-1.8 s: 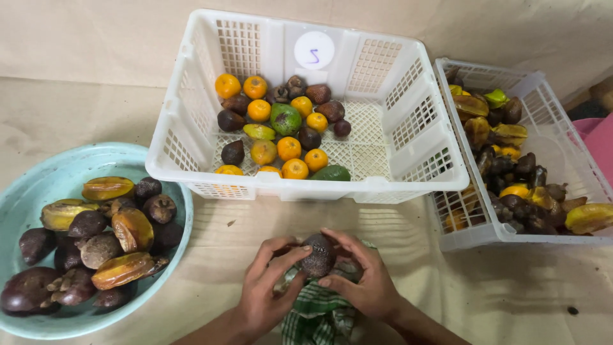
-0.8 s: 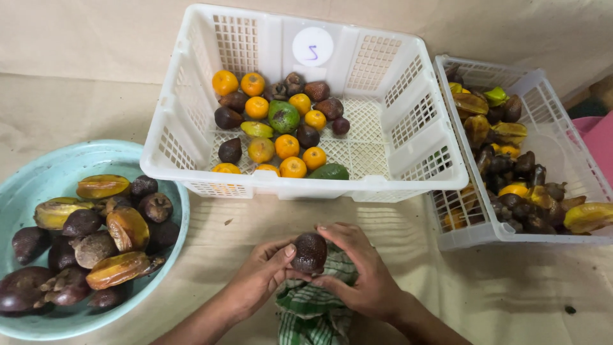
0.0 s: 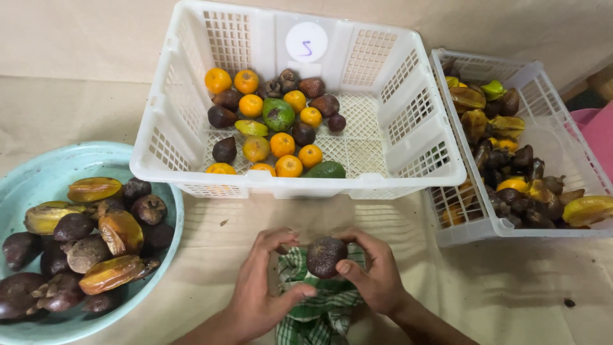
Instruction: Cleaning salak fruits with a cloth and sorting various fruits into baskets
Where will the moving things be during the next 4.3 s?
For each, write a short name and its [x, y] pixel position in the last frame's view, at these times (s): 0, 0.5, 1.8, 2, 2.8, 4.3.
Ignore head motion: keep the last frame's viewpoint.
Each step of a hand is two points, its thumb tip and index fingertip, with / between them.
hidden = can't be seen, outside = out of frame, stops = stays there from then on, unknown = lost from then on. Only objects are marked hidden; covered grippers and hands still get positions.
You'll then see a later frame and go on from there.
dark brown salak fruit: [327, 257] [316, 270] [307, 262] [305, 264] [289, 245] [302, 250]
left hand: [312, 286]/[294, 236] [324, 299]/[307, 248] [316, 282]/[300, 243] [322, 293]/[297, 224] [307, 264]/[296, 223] [306, 270]/[294, 225]
right hand: [338, 261]/[332, 243] [342, 263]/[333, 261] [321, 274]/[318, 239] [323, 269]/[313, 244] [327, 281]/[338, 277] [320, 271]/[318, 266]

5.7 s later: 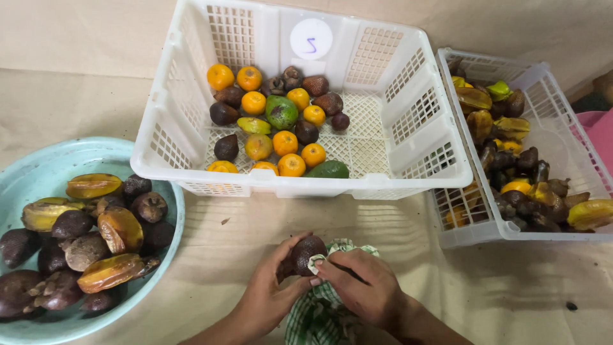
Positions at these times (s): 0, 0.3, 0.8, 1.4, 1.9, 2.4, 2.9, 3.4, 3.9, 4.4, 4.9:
green and white checkered cloth: [316, 308] [318, 311] [319, 305] [316, 308] [317, 305] [327, 291] [321, 301] [323, 306] [323, 306] [324, 301] [330, 306]
left hand: [319, 281]/[310, 235] [321, 286]/[314, 239] [321, 280]/[312, 233] [315, 280]/[309, 238] [315, 279]/[309, 236] [316, 269]/[307, 232] [311, 273]/[308, 237] [314, 280]/[319, 241] [307, 264]/[317, 238] [300, 258]/[312, 231] [295, 256]/[302, 234]
right hand: [329, 275]/[318, 265] [329, 267]/[324, 259] [335, 276]/[324, 267] [330, 273]/[317, 267] [327, 270]/[319, 263] [348, 246]/[342, 242] [326, 274]/[339, 261] [331, 276]/[325, 266] [331, 268]/[325, 261] [332, 266]/[326, 260] [330, 261]/[325, 255]

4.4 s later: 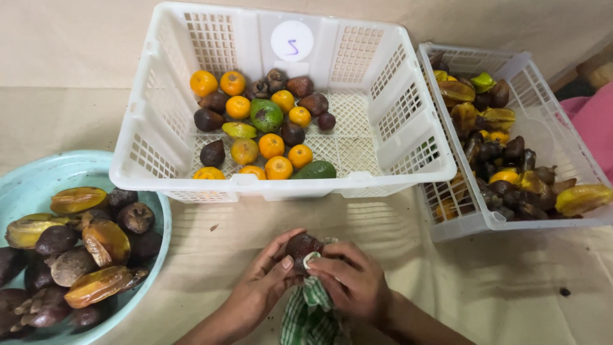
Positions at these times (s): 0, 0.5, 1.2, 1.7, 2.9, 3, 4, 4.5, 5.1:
dark brown salak fruit: [303, 251] [295, 249] [297, 259] [299, 253] [303, 263] [300, 262] [302, 258] [304, 263] [311, 267]
green and white checkered cloth: [310, 304] [316, 308] [321, 304] [318, 310] [313, 315] [317, 311] [312, 308] [314, 312] [326, 305]
left hand: [288, 261]/[301, 233] [284, 259]/[292, 236] [281, 251]/[313, 245] [282, 249]/[305, 240] [283, 253]/[309, 244] [283, 253]/[309, 245] [287, 265]/[306, 241] [292, 269]/[307, 247] [300, 273]/[315, 250]
right hand: [319, 268]/[313, 261] [317, 262]/[311, 257] [321, 261]/[317, 255] [321, 270]/[315, 263] [320, 279]/[309, 272] [322, 264]/[313, 258] [316, 290]/[311, 279] [315, 280]/[310, 270] [326, 238]/[324, 233]

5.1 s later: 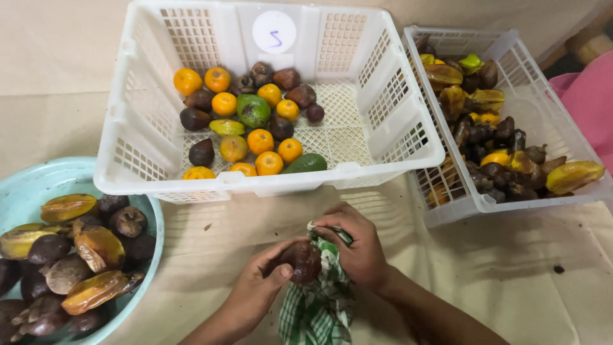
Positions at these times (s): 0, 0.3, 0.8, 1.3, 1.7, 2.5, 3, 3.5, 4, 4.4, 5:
dark brown salak fruit: [303, 261] [292, 253] [279, 235] [277, 236] [292, 248] [294, 247] [293, 251] [299, 256] [299, 257] [298, 259] [293, 256]
green and white checkered cloth: [319, 297] [311, 302] [323, 279] [322, 296] [310, 301] [311, 296] [310, 303] [312, 303] [307, 297] [311, 297] [308, 292]
left hand: [291, 267]/[307, 243] [286, 260]/[299, 236] [266, 237]/[278, 226] [263, 236]/[279, 226] [276, 252]/[290, 232] [276, 251]/[297, 233] [276, 250]/[304, 235] [291, 266]/[307, 239] [289, 264]/[299, 243] [288, 263]/[303, 248] [280, 257]/[293, 239]
right hand: [317, 231]/[314, 226] [311, 254]/[306, 248] [366, 218]/[359, 215] [329, 251]/[330, 249] [303, 274]/[302, 266] [318, 258]/[317, 250] [305, 274]/[306, 264] [309, 271]/[308, 263] [312, 265]/[309, 260] [312, 251]/[308, 244] [318, 271]/[311, 264]

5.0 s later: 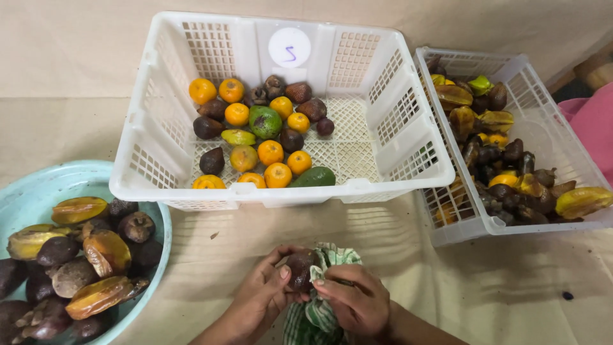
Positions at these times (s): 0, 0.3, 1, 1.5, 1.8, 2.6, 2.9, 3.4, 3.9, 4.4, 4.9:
dark brown salak fruit: [301, 269] [297, 262] [294, 263] [290, 266] [293, 268] [293, 279] [287, 275] [281, 256] [292, 259] [304, 273] [305, 265]
green and white checkered cloth: [317, 308] [315, 306] [315, 313] [312, 317] [310, 318] [316, 320] [323, 307] [315, 308] [321, 310] [320, 317] [320, 317]
left hand: [288, 270]/[301, 251] [279, 260]/[298, 244] [272, 252]/[305, 257] [267, 251]/[310, 259] [270, 254]/[309, 266] [275, 258]/[306, 284] [265, 252]/[311, 276] [261, 239]/[297, 267] [291, 270]/[293, 239] [312, 292]/[295, 248] [306, 286]/[296, 249]
right hand: [327, 286]/[322, 279] [325, 295]/[321, 285] [316, 278]/[304, 270] [314, 274]/[302, 266] [314, 289]/[300, 284] [321, 276]/[313, 271] [324, 254]/[318, 248] [324, 265]/[310, 261] [327, 263]/[318, 241] [308, 288]/[301, 252] [307, 286]/[316, 257]

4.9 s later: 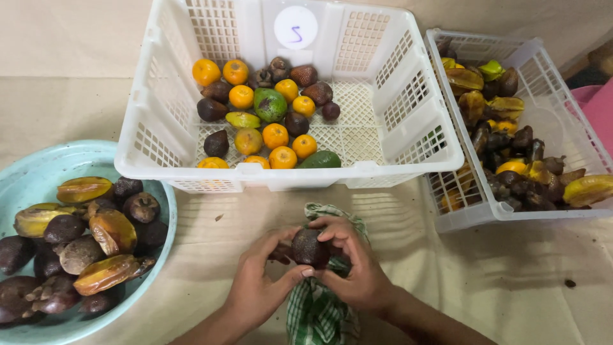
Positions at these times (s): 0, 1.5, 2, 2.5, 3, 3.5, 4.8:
dark brown salak fruit: [310, 248] [309, 249] [311, 257] [308, 257] [318, 261] [304, 254] [385, 182]
left hand: [311, 269]/[301, 233] [316, 276]/[302, 229] [299, 266]/[309, 250] [318, 283]/[298, 238] [318, 282]/[302, 244] [306, 267]/[290, 242] [327, 320]/[323, 258]
right hand: [312, 269]/[322, 241] [317, 266]/[316, 239] [323, 266]/[306, 232] [319, 269]/[310, 235] [338, 243]/[306, 242] [313, 278]/[304, 228] [381, 203]/[392, 163]

